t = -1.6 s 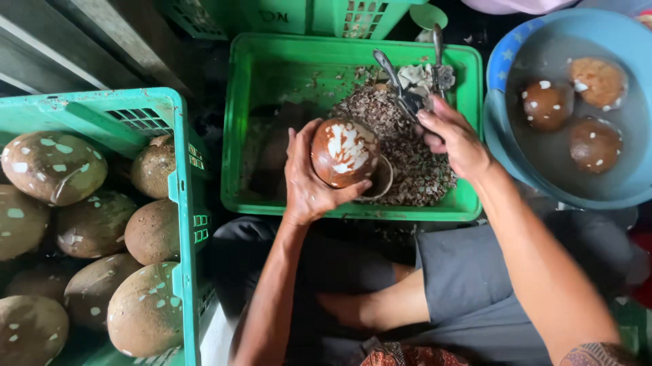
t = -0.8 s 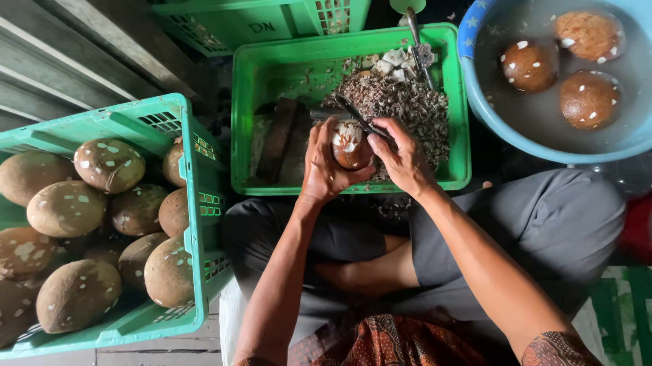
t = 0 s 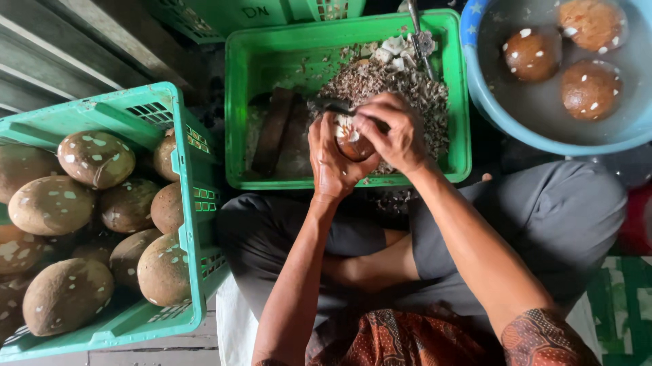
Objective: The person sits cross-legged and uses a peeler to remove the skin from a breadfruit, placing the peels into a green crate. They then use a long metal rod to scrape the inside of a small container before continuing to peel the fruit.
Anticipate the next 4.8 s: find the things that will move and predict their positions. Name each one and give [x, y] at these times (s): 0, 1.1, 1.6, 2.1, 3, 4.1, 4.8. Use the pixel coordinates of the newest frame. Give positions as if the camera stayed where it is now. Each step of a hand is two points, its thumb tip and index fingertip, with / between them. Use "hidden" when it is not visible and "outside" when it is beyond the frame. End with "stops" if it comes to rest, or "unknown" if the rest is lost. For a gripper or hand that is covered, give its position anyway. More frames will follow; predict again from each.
dark metal peeler: [357, 114] [356, 101] [360, 102] [363, 100] [373, 105] [365, 100] [438, 81]
left hand: [381, 155]/[336, 113] [381, 160]/[337, 109] [381, 148]/[333, 110] [383, 162]/[335, 108] [383, 159]/[342, 113] [384, 154]/[340, 104] outside
right hand: [354, 124]/[354, 119] [357, 121]/[356, 117] [362, 118]/[361, 115] [369, 111]/[368, 110] [372, 115]/[371, 112] [370, 115]/[368, 112] [443, 84]/[430, 82]

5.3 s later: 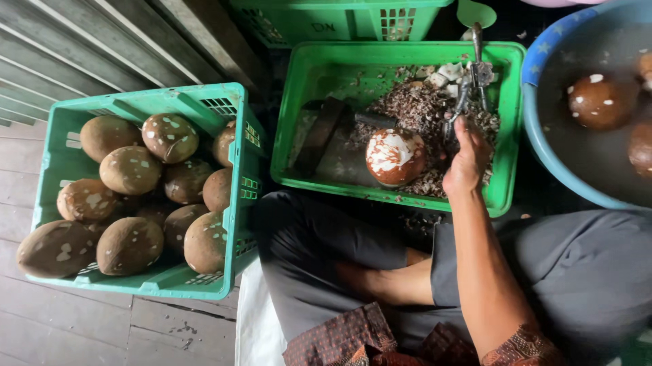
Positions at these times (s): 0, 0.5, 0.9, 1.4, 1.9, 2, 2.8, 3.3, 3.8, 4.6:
dark metal peeler: [457, 110] [428, 137] [408, 137] [430, 124] [390, 126] [374, 157] [403, 122] [393, 127] [425, 122] [428, 123]
right hand: [461, 119]/[457, 121] [429, 141]/[428, 138] [418, 137]/[416, 133] [429, 133]/[425, 132] [390, 131]/[388, 131] [389, 142]/[386, 142] [406, 127]/[405, 128] [401, 138]/[400, 135] [427, 133]/[422, 138] [426, 134]/[423, 134]

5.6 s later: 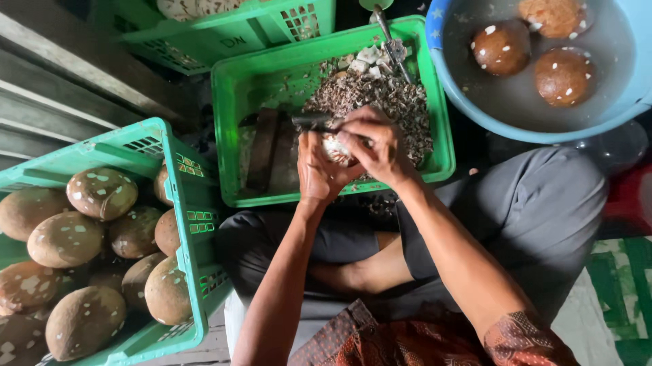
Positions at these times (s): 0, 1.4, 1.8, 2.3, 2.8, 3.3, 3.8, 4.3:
dark metal peeler: [338, 130] [345, 108] [341, 113] [335, 119] [349, 109] [339, 119] [328, 119] [354, 104]
right hand: [343, 131]/[342, 130] [351, 114]/[350, 117] [338, 126]/[337, 121] [339, 128]/[340, 126] [351, 119]/[350, 118] [345, 122]/[345, 122] [332, 123]/[334, 122] [354, 123]/[350, 122]

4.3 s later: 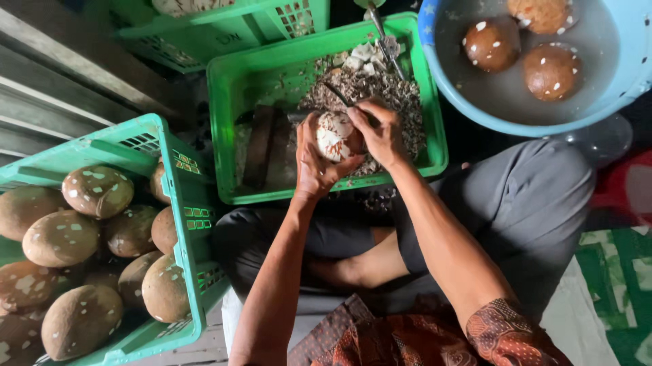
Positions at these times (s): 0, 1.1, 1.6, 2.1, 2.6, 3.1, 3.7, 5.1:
partly peeled brown coconut: [338, 136] [285, 89] stops
silver-handled peeler: [386, 44] [386, 44] [386, 44] [386, 44] [386, 44] [386, 44] [374, 56] [308, 131]
long metal T-handle wrench: hidden hidden hidden outside [336, 142] [371, 74] [431, 55] [429, 186]
left hand: [362, 163]/[317, 113] [127, 211]/[94, 232] unknown
right hand: [348, 120]/[344, 120] [362, 114]/[361, 103] [368, 115]/[363, 111] [326, 138]/[316, 127] [426, 182]/[355, 159] [430, 143]/[417, 115] [474, 124]/[456, 106] [506, 221]/[492, 200]

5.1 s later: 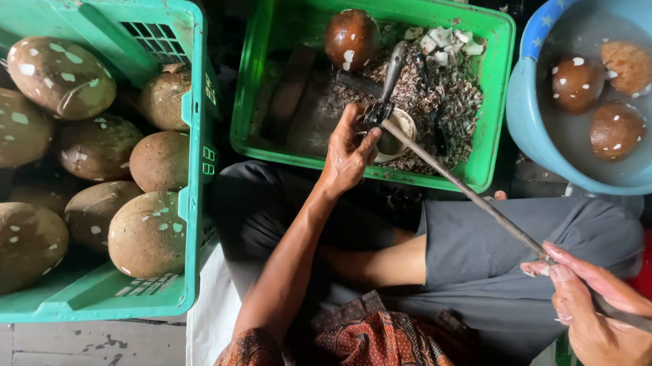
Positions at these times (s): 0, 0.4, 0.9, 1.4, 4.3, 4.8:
silver-handled peeler: [385, 100] [386, 101] [383, 103] [384, 107] [427, 113] [420, 118]
long metal T-handle wrench: [484, 203] [479, 204] [466, 203] [460, 207] hidden hidden
left hand: [378, 127]/[373, 117] [379, 129]/[377, 119] [373, 130]/[375, 111] [368, 134]/[370, 112] [422, 138]/[423, 123] [425, 141]/[424, 130]
right hand: [566, 266]/[550, 239] [560, 268]/[542, 239] [544, 264]/[525, 244] [533, 272]/[517, 246] unknown

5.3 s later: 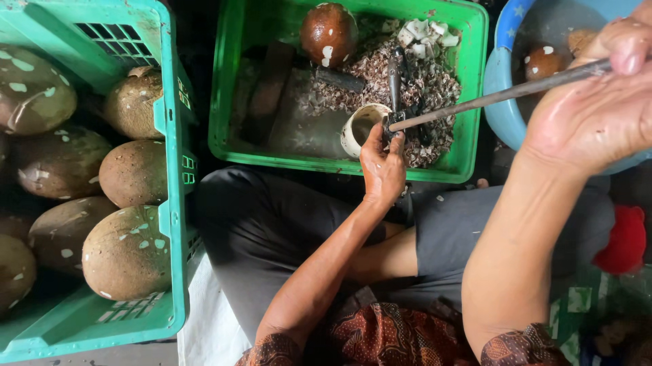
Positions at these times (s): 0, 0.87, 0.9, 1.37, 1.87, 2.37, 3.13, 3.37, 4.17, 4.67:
silver-handled peeler: [394, 110] [400, 117] [400, 117] [405, 118] [401, 113] [364, 93] [356, 95] [357, 90] [417, 109] [414, 109]
long metal T-handle wrench: hidden [494, 89] [494, 89] [498, 90] [513, 83] [497, 93] [461, 87] [440, 85] [448, 45] [448, 45]
left hand: [399, 134]/[400, 126] [404, 141]/[403, 142] [405, 141]/[403, 142] [408, 142]/[409, 141] [402, 139]/[400, 143] [364, 117]/[366, 113] [357, 114]/[359, 110] [353, 109]/[360, 107] [407, 128]/[397, 121] [403, 120]/[394, 138]

